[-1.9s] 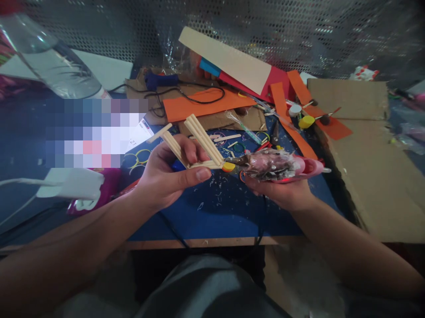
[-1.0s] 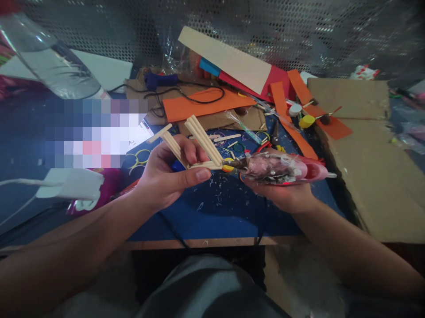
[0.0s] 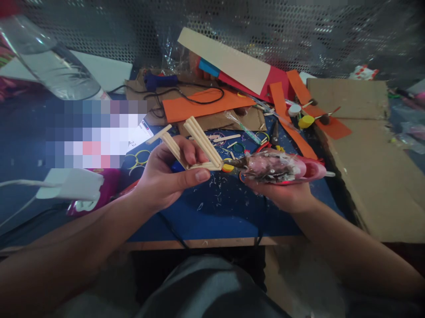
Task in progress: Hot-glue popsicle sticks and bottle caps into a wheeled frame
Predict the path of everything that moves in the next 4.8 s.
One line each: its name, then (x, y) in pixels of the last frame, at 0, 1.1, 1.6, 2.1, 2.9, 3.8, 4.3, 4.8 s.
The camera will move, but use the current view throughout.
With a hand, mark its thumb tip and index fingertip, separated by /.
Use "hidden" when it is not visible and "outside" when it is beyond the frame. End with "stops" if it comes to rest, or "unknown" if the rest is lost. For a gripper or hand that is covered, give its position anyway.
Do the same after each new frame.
popsicle stick frame with blue cap: (195, 153) (188, 141) (189, 140) (183, 136) (206, 158) (206, 157) (208, 165) (209, 167)
pink hot glue gun: (281, 167) hidden (262, 148) (248, 148) (295, 146) (304, 145) (320, 152) (322, 160)
yellow and orange bottle cap wheel: (228, 167) (228, 167) (228, 167) (226, 165) (241, 158) (241, 160) (238, 165) (230, 168)
left hand: (220, 181)/(189, 170) (214, 164)/(184, 160) (213, 160)/(184, 156) (208, 157)/(179, 153) (223, 178)/(201, 168) (224, 177)/(199, 167) (225, 175)/(202, 172) (228, 180)/(205, 174)

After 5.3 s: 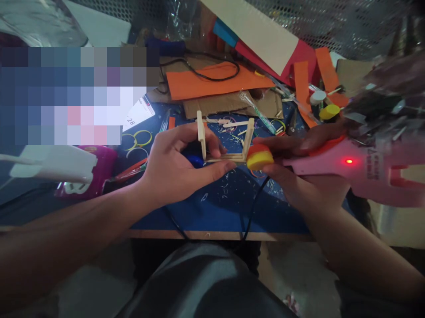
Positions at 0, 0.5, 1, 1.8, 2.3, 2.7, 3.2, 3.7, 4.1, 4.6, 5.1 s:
pink hot glue gun: (372, 159) (366, 162) (358, 162) (340, 145) (331, 136) (320, 134) (315, 135) (314, 136) (313, 136) (314, 136) (317, 138)
yellow and orange bottle cap wheel: (259, 157) (258, 161) (256, 161) (254, 158) (252, 156) (249, 156) stops
left hand: (233, 164)/(211, 160) (233, 166)/(215, 162) (233, 167)/(215, 162) (234, 168)/(213, 163) (229, 137)/(219, 152) (189, 93)/(217, 147) (185, 92)/(216, 150) (188, 98)/(216, 150) (188, 89)/(217, 151) (192, 88)/(217, 151) (188, 94)/(217, 152)
right hand: (255, 164)/(256, 146) (251, 169)/(254, 152) (251, 168)/(253, 164) unknown

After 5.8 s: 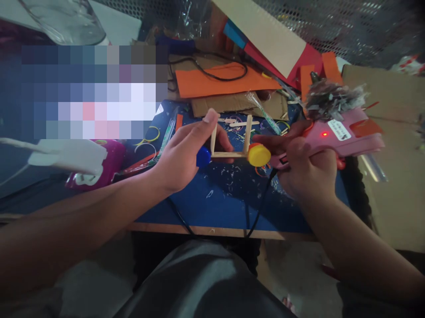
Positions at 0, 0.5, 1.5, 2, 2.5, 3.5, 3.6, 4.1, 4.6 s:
popsicle stick frame with blue cap: (229, 152) (239, 151) (241, 152) (239, 152) (235, 153) (231, 157) stops
pink hot glue gun: (337, 131) (336, 132) (355, 125) (347, 125) (344, 125) (357, 121) (371, 128) outside (399, 99)
yellow and orange bottle cap wheel: (259, 155) (261, 159) (253, 155) (251, 157) (248, 157) (245, 161) stops
left hand: (221, 103)/(226, 148) (243, 156)/(230, 153) (229, 160)/(229, 158) (229, 156)/(226, 156) (228, 155)/(229, 144) (204, 177)/(182, 154) (204, 181)/(183, 155) (210, 169)/(202, 151) (203, 155)/(202, 146)
right hand: (287, 140)/(287, 141) (275, 143)/(285, 142) (298, 123)/(300, 131) (297, 123)/(293, 126) (298, 122)/(295, 128) (299, 149)/(298, 125) (311, 155)/(308, 128) (350, 155)/(361, 128) (333, 130)/(326, 124)

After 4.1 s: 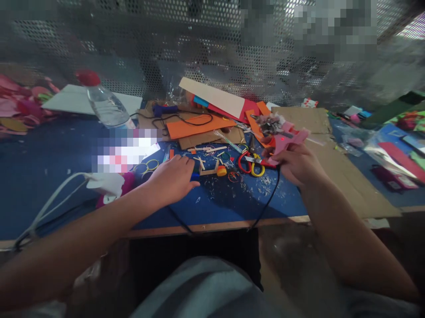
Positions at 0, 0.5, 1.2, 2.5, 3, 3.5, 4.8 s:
pink hot glue gun: (283, 140) (263, 134) (260, 133) (285, 171) (276, 173) (274, 177) (274, 177)
left hand: (197, 183)/(190, 172) (192, 174)/(190, 169) (200, 151)/(208, 139) (206, 163)/(206, 149) (202, 158)/(202, 144) (204, 172)/(198, 180) (204, 176)/(193, 187)
right hand: (269, 159)/(269, 145) (250, 148)/(250, 146) (254, 156)/(251, 143) (281, 175)/(280, 168) (275, 176)/(275, 175) (272, 151)/(271, 156) (253, 154)/(259, 148)

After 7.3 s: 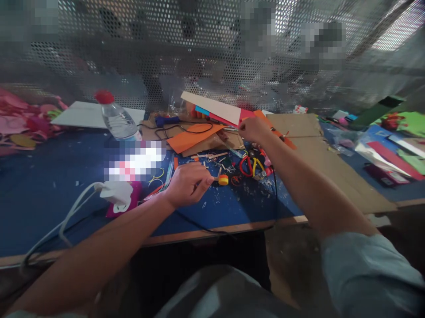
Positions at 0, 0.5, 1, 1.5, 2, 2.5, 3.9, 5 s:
small clear zip bag with brown contents: hidden hidden (217, 134) (225, 127) (213, 180) (220, 188) (221, 198) (218, 187)
left hand: (212, 178)/(206, 189) (212, 177)/(206, 189) (212, 177)/(204, 189) (211, 175)/(209, 183) (212, 171)/(213, 180) (220, 184)/(220, 188) (220, 191)/(214, 196) (230, 207)/(227, 173)

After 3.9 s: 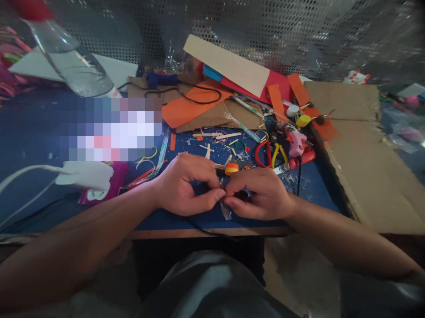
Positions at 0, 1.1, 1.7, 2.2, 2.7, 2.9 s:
popsicle stick frame with blue cap: (216, 163) (216, 163) (216, 163) (214, 163) (217, 154) (221, 158)
yellow and orange bottle cap wheel: (232, 169) (232, 169) (232, 169) (230, 168) (227, 156) hidden
small clear zip bag with brown contents: (225, 203) (222, 189) (202, 163) (188, 151) (203, 152) (217, 163)
left hand: (225, 193)/(215, 199) (237, 219)/(240, 170) (224, 195)/(214, 142) (207, 189)/(192, 128) (222, 193)/(226, 145) (236, 194)/(230, 148)
right hand: (221, 202)/(228, 204) (231, 196)/(234, 197) (250, 145)/(250, 145) (223, 175)/(226, 171) (217, 162)/(219, 156) (218, 162)/(220, 151)

